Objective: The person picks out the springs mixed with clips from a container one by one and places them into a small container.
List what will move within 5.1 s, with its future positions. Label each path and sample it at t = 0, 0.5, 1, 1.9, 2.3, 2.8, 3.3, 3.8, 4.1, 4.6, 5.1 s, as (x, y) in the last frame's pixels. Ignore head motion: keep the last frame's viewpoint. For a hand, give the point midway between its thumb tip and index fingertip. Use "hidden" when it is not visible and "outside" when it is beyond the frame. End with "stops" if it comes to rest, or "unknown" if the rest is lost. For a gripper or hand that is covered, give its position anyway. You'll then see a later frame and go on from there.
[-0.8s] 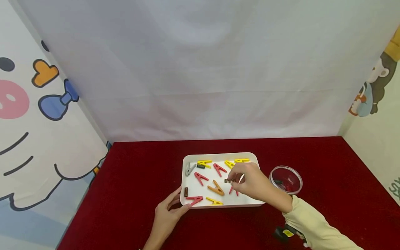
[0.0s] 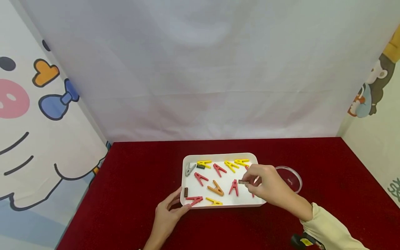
long brown spring: (244, 182) (251, 183) (262, 183) (279, 182) (280, 184) hidden hidden hidden hidden hidden hidden
right hand: (239, 180) (248, 181) (257, 180) (275, 179) (277, 179) (276, 177) (267, 175) (253, 173) (244, 174) (232, 177) (218, 180)

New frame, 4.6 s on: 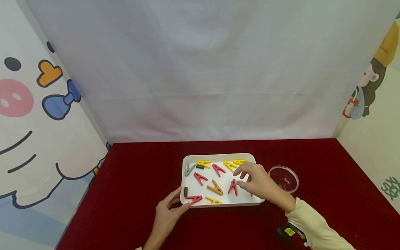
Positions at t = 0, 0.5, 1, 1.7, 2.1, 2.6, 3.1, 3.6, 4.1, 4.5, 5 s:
short brown spring: (186, 191) (186, 191) (186, 191) (186, 191) (186, 191) (186, 191) (185, 189) (187, 187) (189, 187) (194, 187) (199, 186)
right hand: (231, 177) (218, 179) (207, 181) (196, 182) (191, 184) (185, 185) (184, 188) (185, 188) (187, 186) (190, 185) (196, 183)

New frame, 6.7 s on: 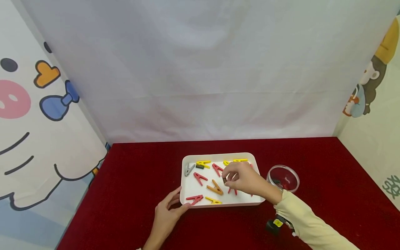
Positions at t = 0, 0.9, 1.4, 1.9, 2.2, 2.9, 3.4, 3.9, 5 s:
short brown spring: (225, 180) (235, 180) (245, 178) (253, 178) (259, 177) (273, 176) hidden hidden hidden
right hand: (220, 178) (230, 178) (240, 177) (247, 176) (252, 176) (265, 175) (271, 178) (268, 175) (240, 170)

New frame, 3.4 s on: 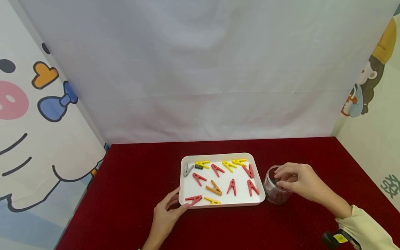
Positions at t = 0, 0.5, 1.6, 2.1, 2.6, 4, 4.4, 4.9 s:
right hand: (270, 178) (267, 175) (239, 170) (227, 168) (221, 167) (205, 167) (202, 167) (197, 167)

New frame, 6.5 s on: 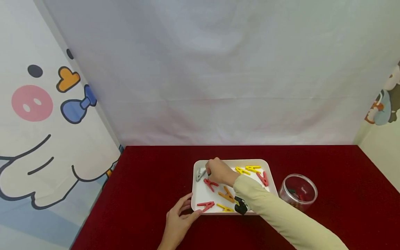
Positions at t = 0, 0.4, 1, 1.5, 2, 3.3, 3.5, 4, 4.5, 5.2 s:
dark green spring: (209, 173) (209, 173) (209, 175) (212, 174) (218, 174) (230, 178) (232, 179) (235, 179) (238, 181) (247, 183)
right hand: (207, 173) (209, 173) (208, 173) (212, 172) (215, 172) (226, 176) (228, 177) (233, 178) (235, 179) (243, 181)

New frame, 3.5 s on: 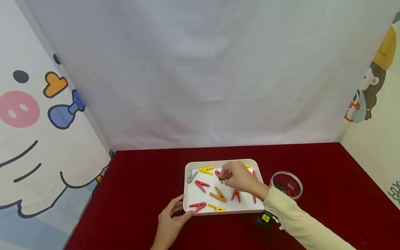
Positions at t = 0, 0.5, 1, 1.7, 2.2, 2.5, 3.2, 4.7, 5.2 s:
dark green spring: (223, 178) (226, 179) (229, 180) (237, 182) (243, 181) (248, 181) (260, 180) (280, 184) (279, 185)
right hand: (220, 177) (224, 177) (226, 178) (234, 180) (239, 180) (243, 180) (256, 178) (275, 181) (274, 182)

